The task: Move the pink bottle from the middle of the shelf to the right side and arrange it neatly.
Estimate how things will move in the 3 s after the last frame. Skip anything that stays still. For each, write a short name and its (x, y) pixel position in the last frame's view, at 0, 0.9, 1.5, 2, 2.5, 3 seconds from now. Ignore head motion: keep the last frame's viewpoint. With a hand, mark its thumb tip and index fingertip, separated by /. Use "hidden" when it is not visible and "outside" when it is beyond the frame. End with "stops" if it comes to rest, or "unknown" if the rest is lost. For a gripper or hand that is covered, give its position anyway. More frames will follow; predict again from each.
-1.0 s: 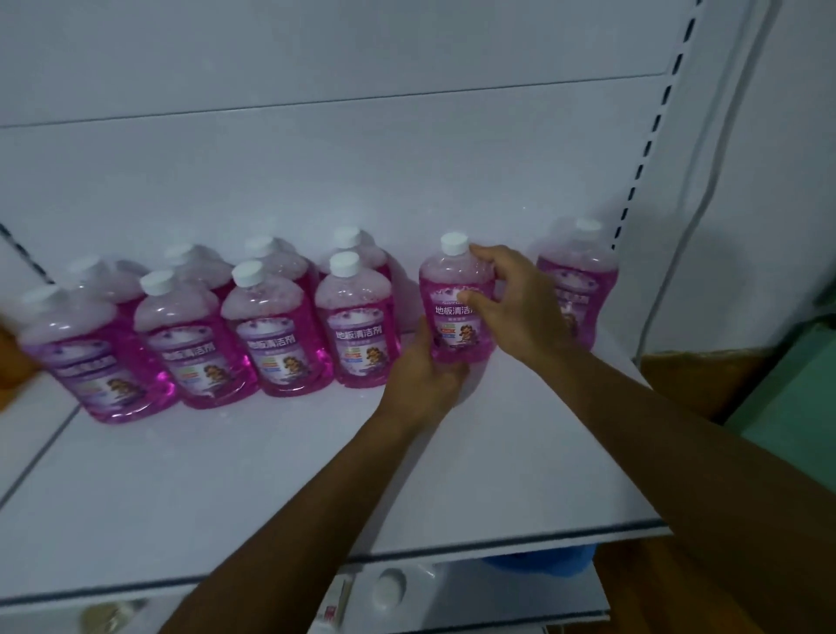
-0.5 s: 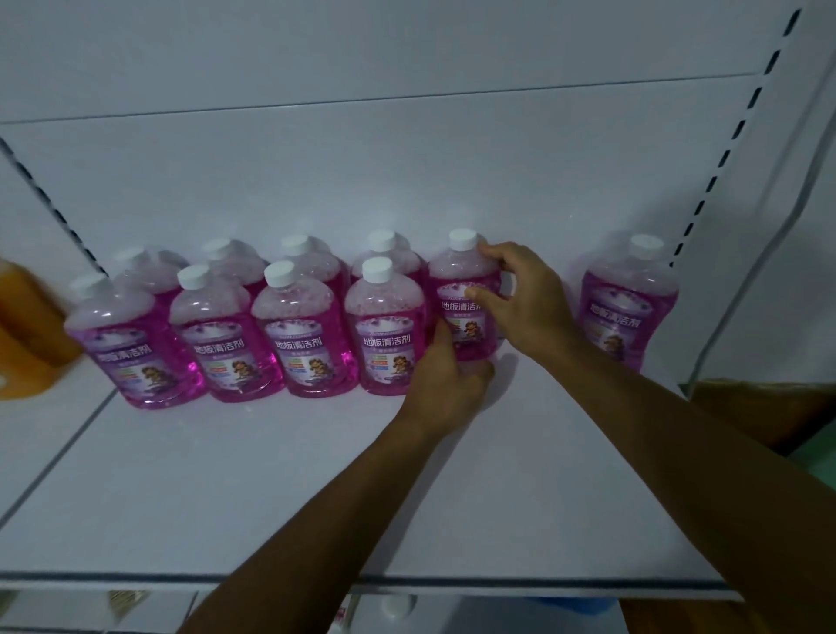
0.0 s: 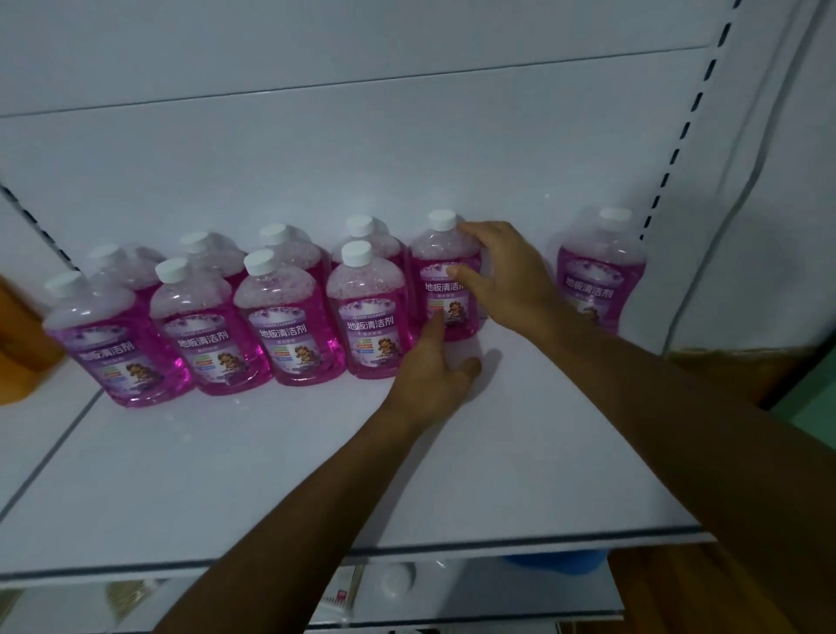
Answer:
pink floor cleaner bottle with white cap: (598, 275) (596, 281) (486, 299) (450, 307) stops
left hand: (479, 353)/(452, 299) (578, 335)/(568, 291) (479, 357)/(470, 306) (437, 364)/(437, 323) (444, 370)/(428, 323) (446, 381)/(439, 340)
right hand: (451, 268)/(462, 225) (594, 279)/(625, 231) (488, 290)/(503, 246) (455, 295)/(464, 256) (457, 300)/(471, 259) (455, 300)/(468, 252)

